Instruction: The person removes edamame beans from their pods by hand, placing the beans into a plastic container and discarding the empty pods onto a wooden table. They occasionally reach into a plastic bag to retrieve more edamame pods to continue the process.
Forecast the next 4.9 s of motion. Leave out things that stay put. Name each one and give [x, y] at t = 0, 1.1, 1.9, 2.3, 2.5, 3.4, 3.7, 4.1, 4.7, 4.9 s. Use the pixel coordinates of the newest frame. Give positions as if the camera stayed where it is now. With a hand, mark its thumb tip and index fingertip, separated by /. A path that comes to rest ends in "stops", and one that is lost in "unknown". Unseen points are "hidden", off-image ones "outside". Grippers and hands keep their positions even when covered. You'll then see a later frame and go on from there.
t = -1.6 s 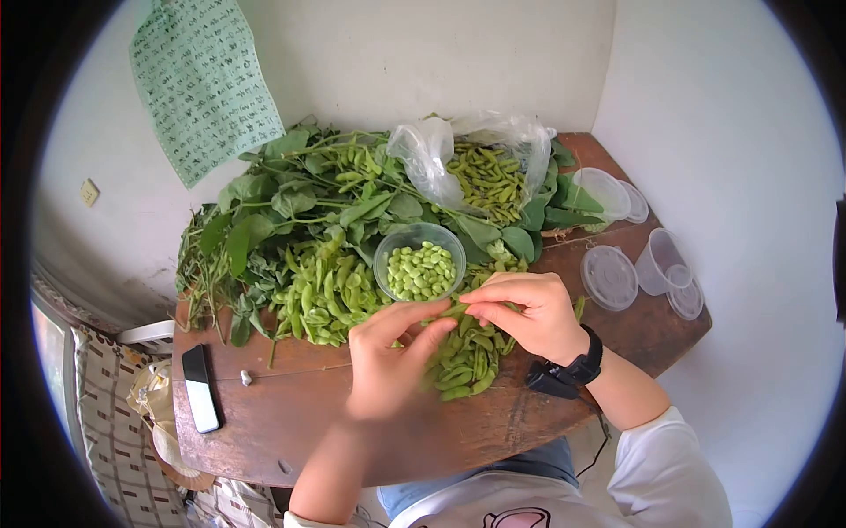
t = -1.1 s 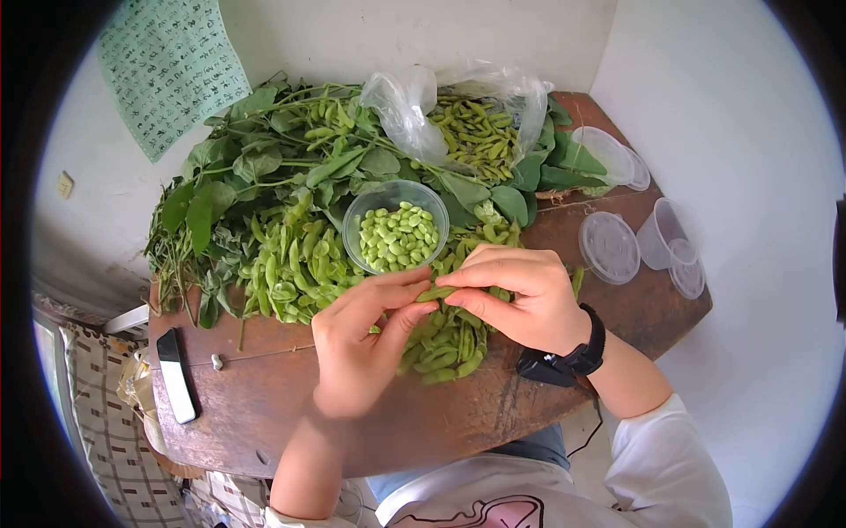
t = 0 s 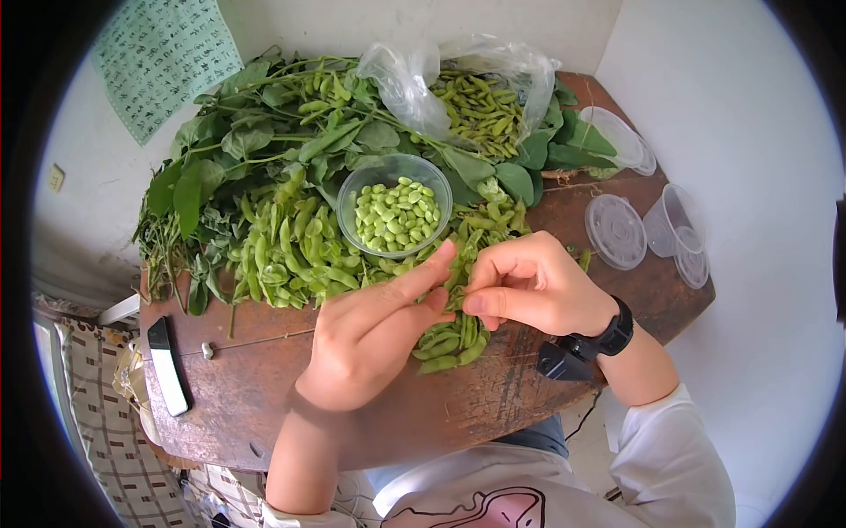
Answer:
green edamame pod: [453, 300] [434, 274] [435, 268] [404, 201] [397, 190] [423, 231] hidden hidden hidden hidden
left hand: [432, 305]/[423, 305] [430, 291]/[424, 256] [419, 286]/[419, 244] [389, 223]/[378, 198] [387, 216]/[380, 185] [373, 225]/[369, 201] [372, 227]/[370, 187] [355, 247]/[367, 231] [352, 253]/[361, 234] [348, 254]/[350, 231]
right hand: [471, 306]/[475, 311] [453, 286]/[457, 270] [456, 269]/[450, 275] [423, 219]/[426, 206] [412, 200]/[419, 188] [444, 242]/[433, 226] [471, 305]/[462, 284] [526, 120]/[518, 117] [494, 96]/[490, 90] [493, 84]/[486, 67]

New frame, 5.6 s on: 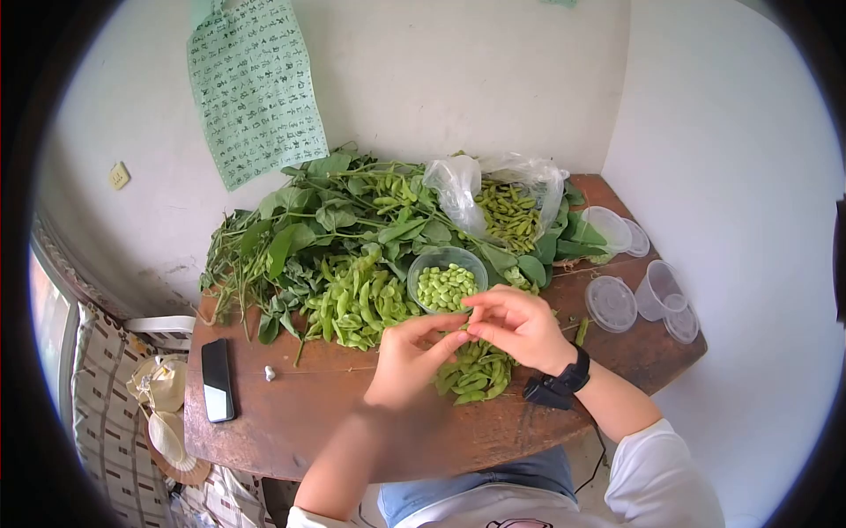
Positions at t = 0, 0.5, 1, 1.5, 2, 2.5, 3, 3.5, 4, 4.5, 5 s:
green edamame pod: [468, 321] [471, 330] [471, 331] [471, 331] [474, 340] [476, 346] [473, 350] [469, 334] [469, 343] stops
left hand: [463, 334]/[459, 312] [444, 326]/[451, 328] [463, 343]/[460, 323] [459, 340]/[460, 325] [460, 348]/[465, 328] [464, 356]/[465, 343] [460, 358]/[464, 346] [470, 347]/[469, 326] [466, 353]/[468, 336] [462, 358]/[467, 342] [463, 355]/[465, 335]
right hand: [476, 331]/[462, 300] [486, 331]/[481, 320] [484, 340]/[478, 321] [485, 336]/[481, 322] [483, 347]/[489, 345] [487, 353]/[493, 343] [493, 354]/[495, 349] [486, 341]/[490, 329] [483, 347]/[489, 338] [486, 343]/[486, 341] [482, 338]/[479, 336]

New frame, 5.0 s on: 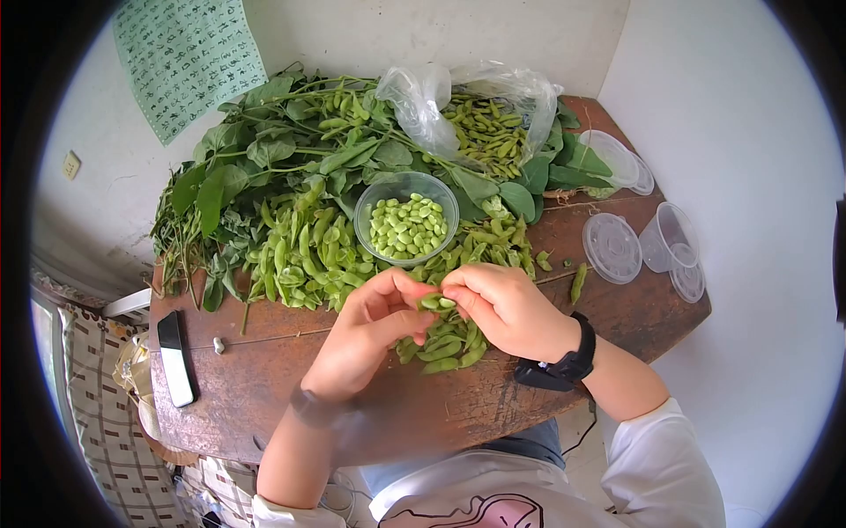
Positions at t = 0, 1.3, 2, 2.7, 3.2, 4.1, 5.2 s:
green edamame pod: [438, 302] [431, 305] [447, 289] [441, 284] hidden hidden hidden
left hand: [426, 321]/[428, 293] [427, 312]/[421, 297] [383, 274]/[393, 253] [430, 292]/[427, 281] [431, 299]/[425, 292] [365, 274]/[397, 289] [425, 303]/[420, 281]
right hand: [451, 296]/[447, 293] [446, 312]/[444, 298] [455, 295]/[457, 285] [453, 298]/[459, 278] [458, 283]/[449, 268] [488, 110]/[489, 111] [455, 294]/[448, 276]

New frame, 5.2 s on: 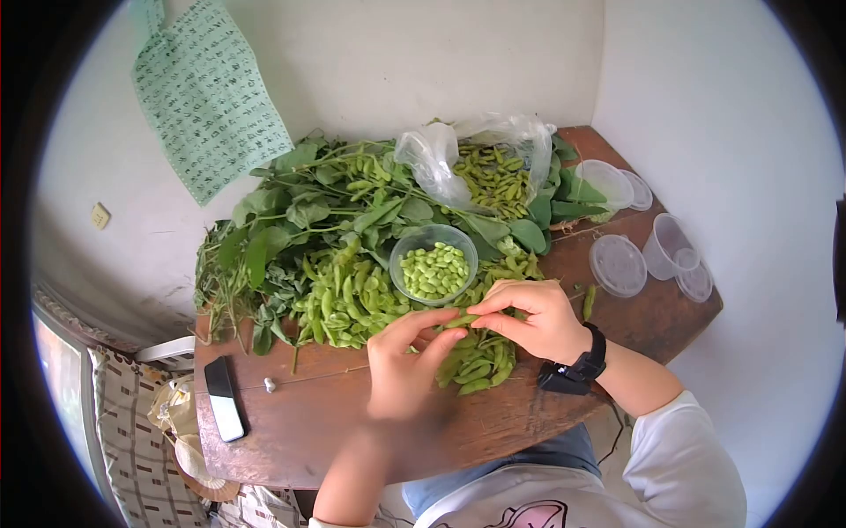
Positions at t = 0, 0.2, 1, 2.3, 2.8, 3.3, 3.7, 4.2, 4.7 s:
left hand: [456, 332]/[450, 315] [461, 337]/[454, 328] [460, 341]/[454, 334] [461, 338]/[457, 312] [457, 344]/[461, 322] [461, 334]/[451, 312] [467, 338]/[463, 325] [423, 305]/[416, 279] [461, 335]/[450, 318]
right hand: [479, 322]/[472, 307] [482, 331]/[483, 323] [481, 341]/[491, 332] [479, 343]/[482, 325] [479, 342]/[478, 336] [482, 324]/[477, 323] [480, 324]/[478, 319] [481, 325]/[486, 325] [475, 336]/[472, 324]

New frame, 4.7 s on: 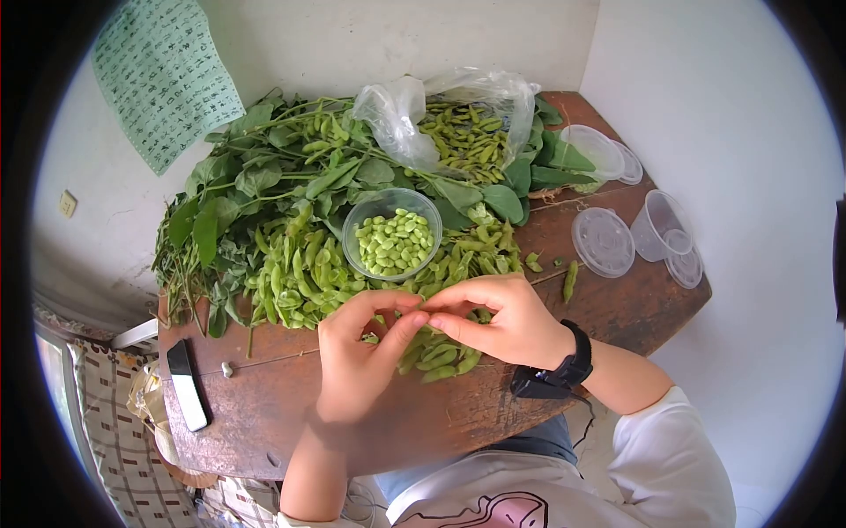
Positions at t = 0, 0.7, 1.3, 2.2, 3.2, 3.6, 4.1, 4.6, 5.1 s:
green edamame pod: hidden hidden hidden hidden [462, 116] [419, 265] [414, 304] [421, 297] [423, 305]
left hand: [420, 319]/[407, 299] [427, 321]/[419, 309] [423, 326]/[420, 313] [364, 274]/[345, 244] [338, 283]/[344, 264] [406, 308]/[387, 267] [415, 314]/[404, 291] [421, 315]/[410, 298] [427, 319]/[409, 306]
right hand: [436, 323]/[432, 308] [444, 318]/[443, 307] [444, 320]/[445, 308] [444, 303]/[443, 288] [467, 126]/[464, 123] [441, 248]/[428, 243] [437, 302]/[425, 288] [436, 305]/[424, 292] [438, 311]/[426, 303]

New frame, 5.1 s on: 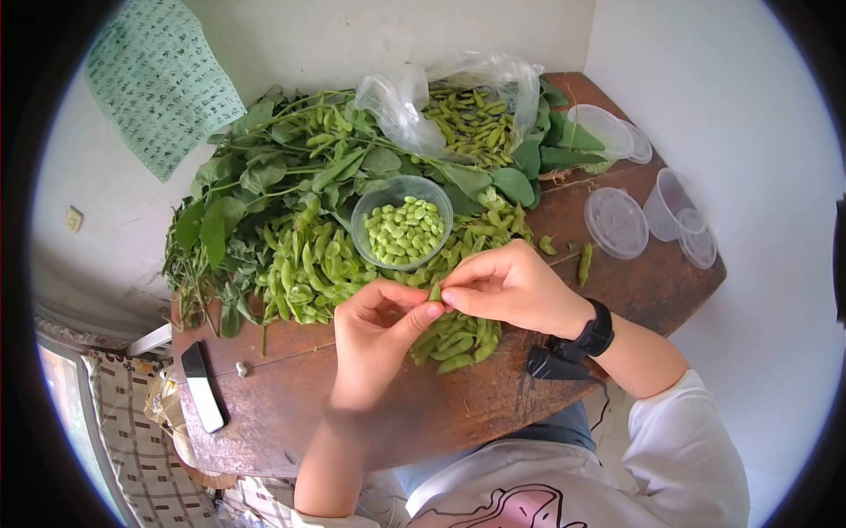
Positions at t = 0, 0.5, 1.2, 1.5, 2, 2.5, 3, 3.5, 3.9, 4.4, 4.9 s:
green edamame pod: [436, 293] [444, 305] [431, 291] [430, 297] [424, 304] [438, 307] [444, 319] [419, 288] [396, 271] [455, 325] hidden
green edamame pod: hidden hidden hidden hidden hidden hidden hidden hidden hidden [458, 105] [431, 282]
left hand: [440, 307]/[422, 295] [450, 319]/[417, 297] [422, 310]/[406, 285] [430, 315]/[427, 286] [424, 309]/[425, 293] [430, 310]/[432, 298] [431, 317]/[439, 319] [411, 297]/[413, 278] [391, 284]/[383, 260] [443, 335]/[446, 315] [432, 309]/[417, 284]
right hand: [452, 298]/[439, 291] [457, 315]/[443, 308] [451, 308]/[431, 286] [449, 309]/[439, 288] [442, 318]/[447, 301] [446, 325]/[454, 323] [454, 338]/[465, 336] [491, 201]/[494, 232] [475, 99]/[488, 102] [462, 115]/[472, 107] [447, 285]/[430, 267]

